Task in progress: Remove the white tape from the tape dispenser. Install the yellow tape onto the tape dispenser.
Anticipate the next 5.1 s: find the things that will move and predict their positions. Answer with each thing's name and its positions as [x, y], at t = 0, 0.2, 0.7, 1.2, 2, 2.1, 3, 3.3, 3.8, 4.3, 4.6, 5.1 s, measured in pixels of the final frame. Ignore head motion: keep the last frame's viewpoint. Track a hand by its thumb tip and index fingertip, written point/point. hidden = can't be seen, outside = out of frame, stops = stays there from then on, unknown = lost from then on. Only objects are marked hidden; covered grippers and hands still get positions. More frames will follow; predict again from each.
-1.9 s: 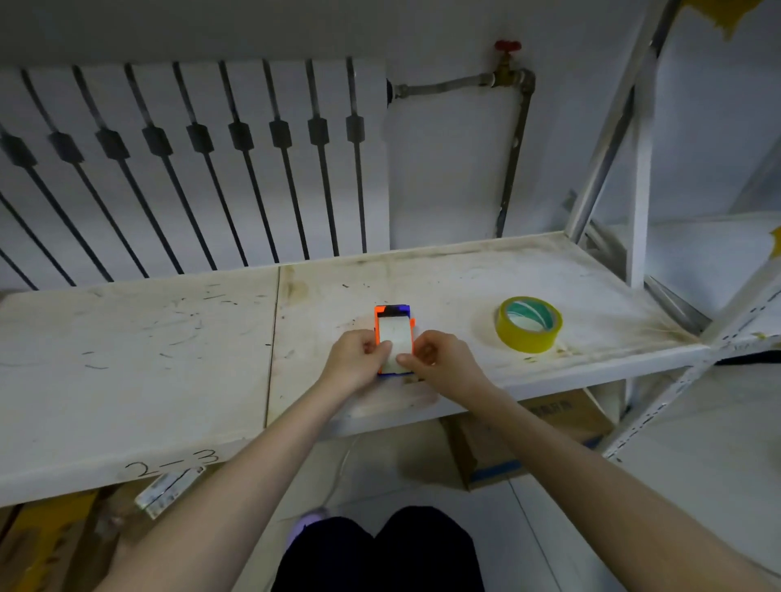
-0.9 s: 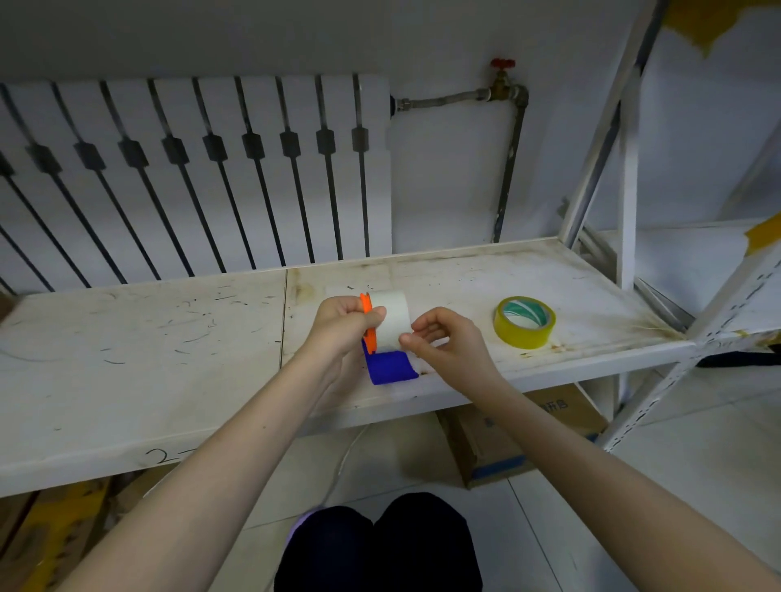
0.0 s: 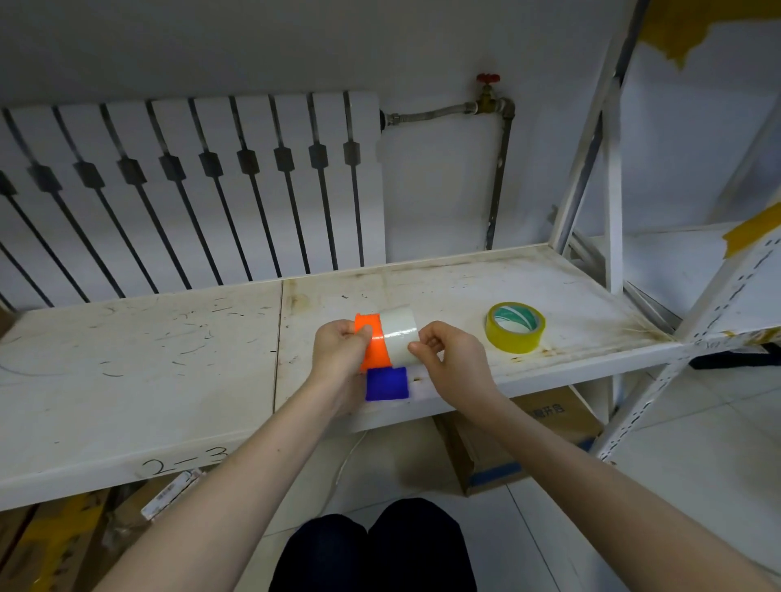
orange and blue tape dispenser: [378, 355] [371, 352] [402, 352] [405, 352] [376, 344] [368, 341] [321, 328] [322, 334] [326, 339] [348, 349] [364, 373] [360, 373]
white tape roll: [400, 337] [427, 316] [501, 299] [584, 305] [573, 318] stops
yellow tape roll: [514, 327] [514, 327] [514, 327] [514, 327] [449, 323] [431, 309] [342, 330] [344, 329] [345, 340] [370, 352] [383, 366] [365, 378]
left hand: [367, 323]/[369, 333] [368, 320]/[365, 328] [394, 328]/[394, 332] [399, 335]/[395, 330] [364, 329]/[366, 321] [355, 331]/[359, 320] [311, 325]/[318, 316] [312, 324]/[319, 332] [347, 329]/[331, 327] [368, 350]/[353, 339] [349, 351]/[358, 355] [360, 361]/[362, 377]
right hand: [412, 343]/[419, 343] [436, 324]/[438, 328] [514, 314]/[506, 314] [559, 325]/[574, 310] [458, 325]/[457, 323] [438, 310]/[439, 308] [362, 327]/[357, 325] [361, 341]/[364, 303] [362, 361]/[367, 304] [370, 336]/[385, 313] [381, 349]/[386, 338] [360, 361]/[365, 356]

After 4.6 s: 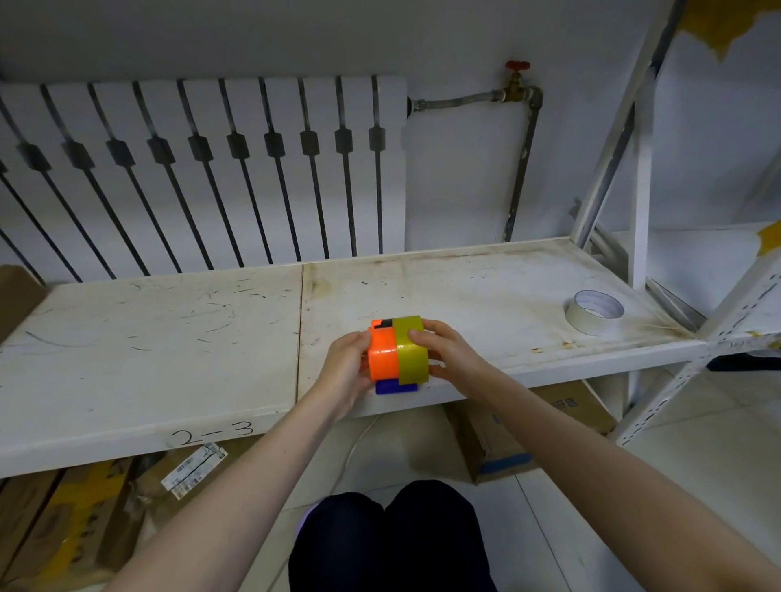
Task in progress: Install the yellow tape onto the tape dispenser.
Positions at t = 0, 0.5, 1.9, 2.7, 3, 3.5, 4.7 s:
orange and blue tape dispenser: [388, 356] [385, 356] [392, 356] [393, 365] [397, 364] stops
yellow tape roll: [410, 349] [393, 360] [397, 373] [396, 368] [395, 358] stops
left hand: [374, 334]/[382, 338] [385, 344]/[388, 359] [381, 383]/[390, 371] [410, 382]/[384, 343] [413, 375]/[386, 331] [407, 380]/[389, 328] [406, 371]/[392, 331]
right hand: [406, 333]/[409, 323] [386, 343]/[389, 340] [401, 332]/[402, 338] [400, 332]/[404, 327] [405, 324]/[405, 322] [413, 318]/[412, 317] [425, 316]/[415, 322]

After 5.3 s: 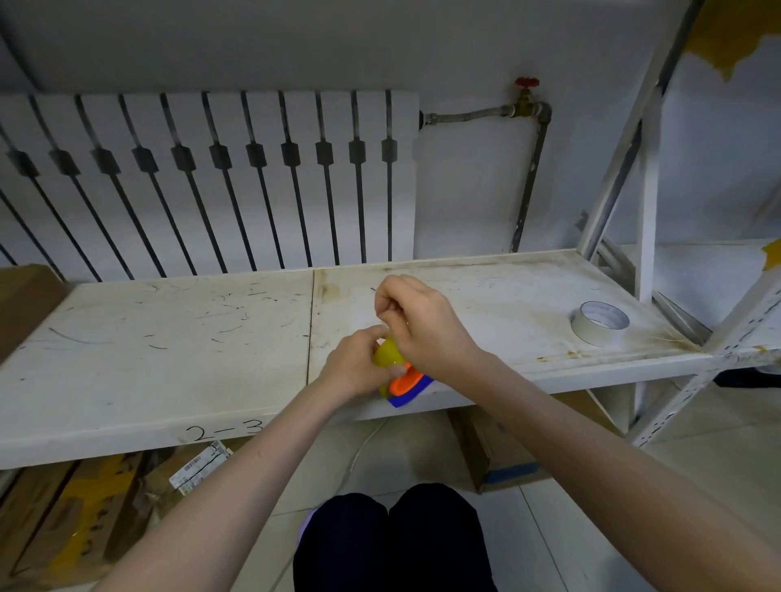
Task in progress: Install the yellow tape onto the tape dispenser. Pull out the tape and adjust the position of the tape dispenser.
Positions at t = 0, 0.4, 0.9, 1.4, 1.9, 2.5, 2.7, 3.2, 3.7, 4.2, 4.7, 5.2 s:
orange and blue tape dispenser: [404, 377] [417, 365] [411, 372] [413, 371] [408, 373] [404, 379] [409, 373] [408, 375] [377, 365] stops
yellow tape roll: [394, 365] [409, 362] [399, 368] [397, 366] [399, 364] [391, 366] [395, 367] [393, 367] [357, 358] [357, 354] [342, 350] [342, 351]
left hand: [404, 366]/[392, 355] [425, 387]/[401, 338] [412, 387]/[392, 344] [407, 361]/[392, 339] [406, 360]/[391, 342] [407, 344]/[393, 342] [402, 366]/[392, 344] [394, 374]/[385, 340] [350, 364]/[353, 326] [381, 351]/[381, 305] [394, 361]/[397, 352] [395, 368]/[402, 356]
right hand: [394, 305]/[383, 310] [416, 292]/[424, 263] [462, 313]/[469, 298] [436, 288]/[427, 275] [406, 302]/[394, 298] [363, 297]/[350, 295] [388, 269]/[381, 257] [428, 253]/[431, 231] [472, 315]/[482, 303] [463, 334]/[473, 327] [460, 347]/[473, 332] [458, 353]/[470, 336]

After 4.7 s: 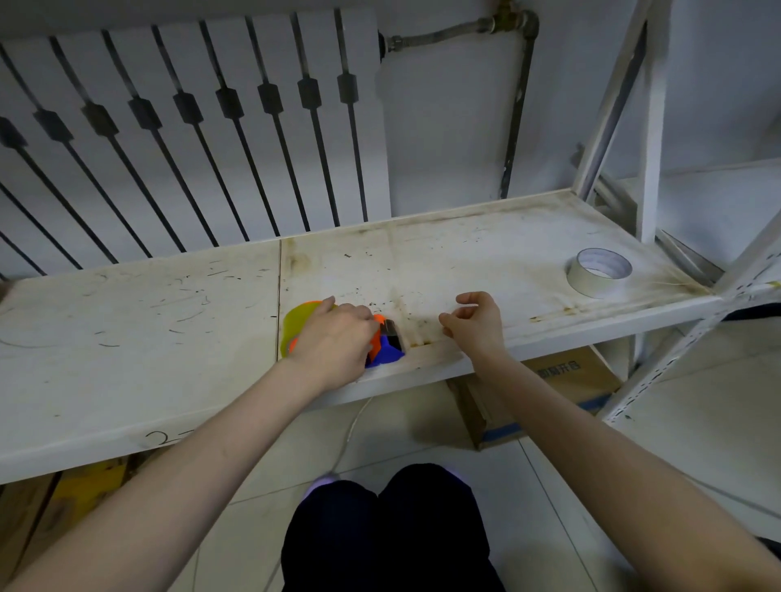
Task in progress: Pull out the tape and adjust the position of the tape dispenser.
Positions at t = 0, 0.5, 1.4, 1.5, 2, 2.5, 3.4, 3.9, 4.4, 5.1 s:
orange and blue tape dispenser: [354, 342] [354, 343] [352, 343] [352, 342] [352, 338] [352, 338] [360, 336] [364, 326] [361, 322] [352, 320]
yellow tape roll: [309, 333] [308, 334] [309, 334] [309, 333] [310, 333] [310, 333] [311, 331] [331, 345] [344, 351] [341, 350]
left hand: [368, 340]/[373, 328] [370, 347]/[378, 333] [372, 350]/[372, 346] [369, 352]/[373, 340] [358, 349]/[368, 329] [356, 356]/[376, 307] [409, 349]/[390, 319] [410, 323]/[386, 283] [395, 314]/[366, 272] [385, 308]/[356, 268]
right hand: [443, 315]/[458, 297] [442, 322]/[454, 301] [442, 323]/[449, 300] [443, 315]/[450, 295] [432, 309]/[434, 287] [439, 308]/[440, 287] [448, 301]/[456, 280] [433, 255]/[440, 222] [418, 241]/[428, 208] [401, 274]/[421, 254]

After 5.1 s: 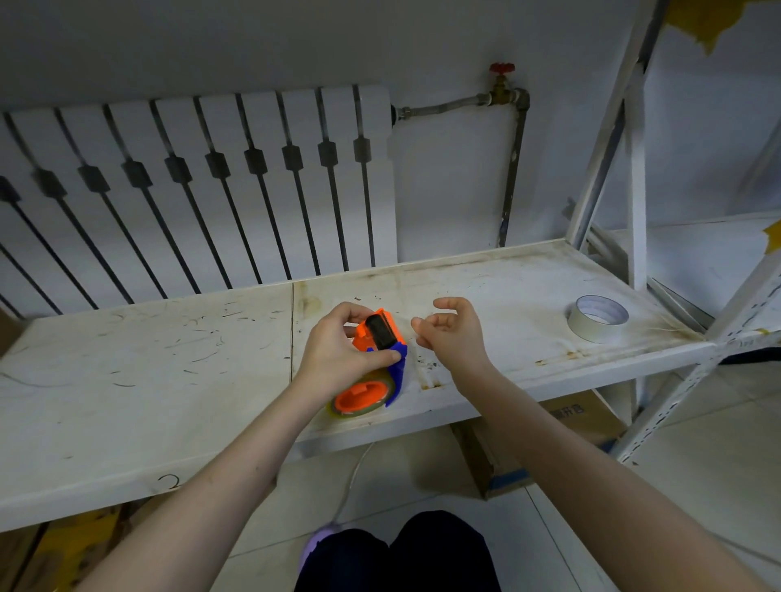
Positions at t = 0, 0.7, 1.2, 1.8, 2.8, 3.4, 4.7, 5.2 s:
orange and blue tape dispenser: [371, 363] [361, 364] [359, 365] [367, 361] [366, 357] [363, 359] [391, 339] [515, 291]
yellow tape roll: [360, 392] [355, 391] [354, 391] [363, 388] [363, 386] [362, 387] [407, 363] [519, 306]
left hand: [403, 352]/[375, 314] [384, 355]/[360, 316] [377, 362]/[358, 319] [386, 364]/[376, 308] [380, 360]/[369, 311] [375, 358]/[366, 309] [359, 284]/[352, 312] [409, 311]/[405, 309]
right hand: [415, 319]/[433, 300] [383, 334]/[393, 329] [403, 322]/[419, 312] [414, 324]/[430, 319] [397, 359]/[391, 319] [393, 356]/[381, 329] [388, 402]/[423, 315] [490, 326]/[544, 279]

